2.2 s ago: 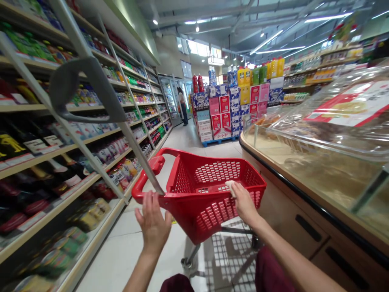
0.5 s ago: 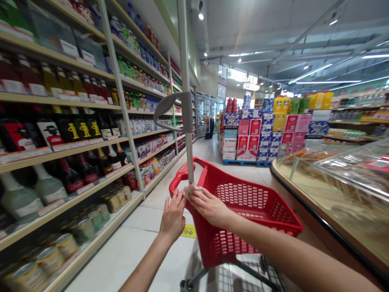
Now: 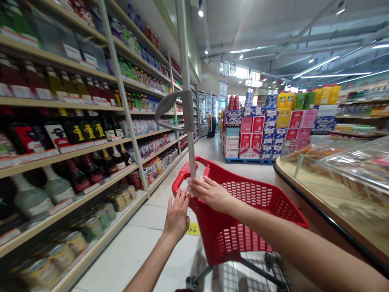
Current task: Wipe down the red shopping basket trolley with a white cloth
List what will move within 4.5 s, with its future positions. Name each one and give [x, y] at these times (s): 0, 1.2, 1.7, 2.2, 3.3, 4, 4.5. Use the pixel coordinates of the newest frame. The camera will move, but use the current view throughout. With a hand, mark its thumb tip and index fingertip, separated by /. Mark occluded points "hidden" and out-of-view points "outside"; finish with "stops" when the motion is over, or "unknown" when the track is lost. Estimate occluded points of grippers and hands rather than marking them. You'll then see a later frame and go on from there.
white cloth: [191, 186] [214, 209] [230, 242] [223, 238] [258, 199] [287, 228] [282, 213]
left hand: [182, 216]/[189, 194] [184, 211]/[189, 193] [227, 244]/[227, 240] [228, 249]/[232, 244] [212, 213]/[216, 196] [222, 220]/[227, 203] [221, 222]/[227, 204]
right hand: [198, 191]/[186, 186] [222, 229]/[214, 220] [239, 240]/[226, 226] [227, 248]/[220, 235] [259, 223]/[251, 214] [298, 242]/[286, 226] [287, 239]/[277, 225]

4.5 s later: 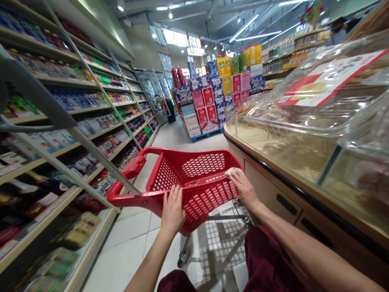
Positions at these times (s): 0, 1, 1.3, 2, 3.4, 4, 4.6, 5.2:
white cloth: [231, 173] [196, 205] [192, 213] [155, 209] [220, 176] [226, 174] [215, 178] [232, 173]
left hand: [181, 208]/[183, 188] [170, 220]/[174, 200] [160, 234]/[166, 212] [142, 248]/[145, 225] [184, 206]/[183, 187] [185, 207]/[183, 187] [186, 209]/[183, 188] [187, 210]/[184, 190]
right hand: [237, 192]/[229, 184] [202, 212]/[194, 208] [192, 219]/[185, 216] [158, 228]/[152, 225] [227, 185]/[218, 177] [233, 183]/[222, 174] [231, 187]/[218, 177] [237, 183]/[227, 174]

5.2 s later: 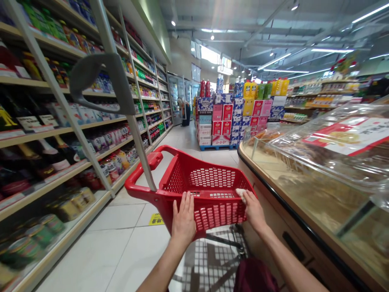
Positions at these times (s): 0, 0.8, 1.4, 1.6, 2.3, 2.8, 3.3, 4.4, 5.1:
white cloth: [241, 193] [250, 195] [227, 196] [246, 196] [227, 193] [228, 197] [249, 195] [247, 197] [211, 194]
left hand: [190, 217]/[192, 196] [191, 218]/[192, 197] [190, 217]/[192, 197] [190, 219]/[193, 197] [191, 218]/[193, 197] [192, 218]/[193, 197] [193, 218]/[194, 196] [192, 220]/[195, 198] [177, 214]/[179, 193]
right hand: [244, 205]/[235, 193] [252, 205]/[242, 197] [232, 206]/[220, 195] [249, 204]/[239, 194] [231, 208]/[223, 193] [238, 206]/[229, 195] [253, 204]/[243, 193] [247, 204]/[239, 194] [221, 206]/[211, 195]

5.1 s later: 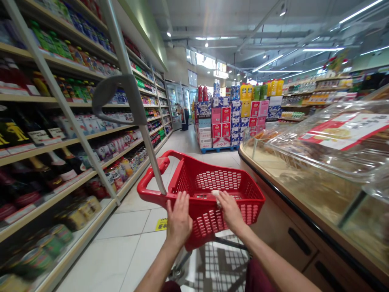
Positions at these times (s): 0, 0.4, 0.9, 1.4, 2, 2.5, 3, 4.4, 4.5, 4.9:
white cloth: [216, 195] [173, 191] [170, 190] [150, 161] [153, 172] [172, 213] [182, 226] [227, 199] [229, 201] [246, 202]
left hand: [186, 214]/[186, 194] [156, 209]/[157, 189] [156, 213]/[158, 190] [153, 215]/[158, 191] [155, 216]/[158, 192] [153, 216]/[157, 191] [153, 214]/[157, 191] [192, 212]/[195, 193] stops
right hand: [227, 206]/[216, 195] [178, 204]/[171, 192] [175, 205]/[168, 196] [155, 183]/[145, 180] [163, 188]/[151, 184] [176, 232]/[170, 227] [182, 233]/[178, 230] [236, 215]/[226, 206] [238, 216]/[228, 209] [253, 217]/[243, 209]

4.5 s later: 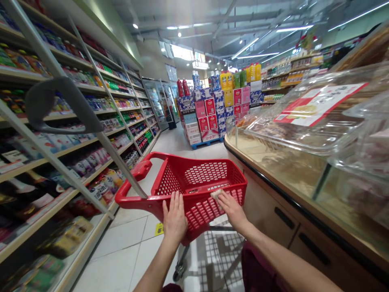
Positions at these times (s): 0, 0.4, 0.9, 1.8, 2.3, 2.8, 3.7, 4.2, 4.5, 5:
white cloth: [216, 195] [233, 192] [246, 206] [229, 183] [240, 182] [220, 187] [206, 191] [215, 188] [199, 191] [203, 191]
left hand: [181, 215]/[181, 195] [182, 214]/[182, 194] [181, 215]/[182, 195] [181, 217]/[182, 196] [183, 218]/[183, 196] [183, 219]/[182, 197] [182, 220]/[183, 198] [184, 219]/[183, 198] [183, 220]/[183, 198] [173, 220]/[174, 198]
right hand: [226, 208]/[216, 203] [241, 205]/[231, 200] [252, 206]/[242, 200] [239, 193]/[229, 185] [242, 191]/[234, 182] [228, 197]/[217, 188] [219, 201]/[206, 194] [223, 198]/[211, 189] [210, 205]/[199, 199] [214, 201]/[203, 193]

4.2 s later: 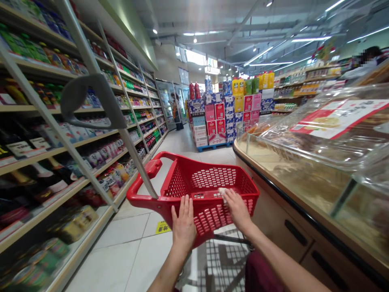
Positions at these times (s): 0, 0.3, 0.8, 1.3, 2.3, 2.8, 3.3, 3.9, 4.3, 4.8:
white cloth: [223, 192] [207, 194] [210, 194] [182, 196] [186, 222] [211, 200] [232, 201] [250, 195] [255, 188] [238, 191]
left hand: [190, 220]/[191, 199] [190, 221]/[191, 199] [180, 220]/[182, 198] [157, 217]/[161, 198] [140, 220]/[141, 197] [179, 219]/[183, 197] [181, 217]/[184, 196] stops
right hand: [230, 204]/[219, 194] [217, 210]/[206, 202] [221, 206]/[210, 196] [190, 209]/[180, 199] [191, 232]/[184, 227] [222, 217]/[211, 209] [240, 216]/[229, 208] [260, 213]/[250, 200] [263, 205]/[254, 193] [243, 200]/[232, 190]

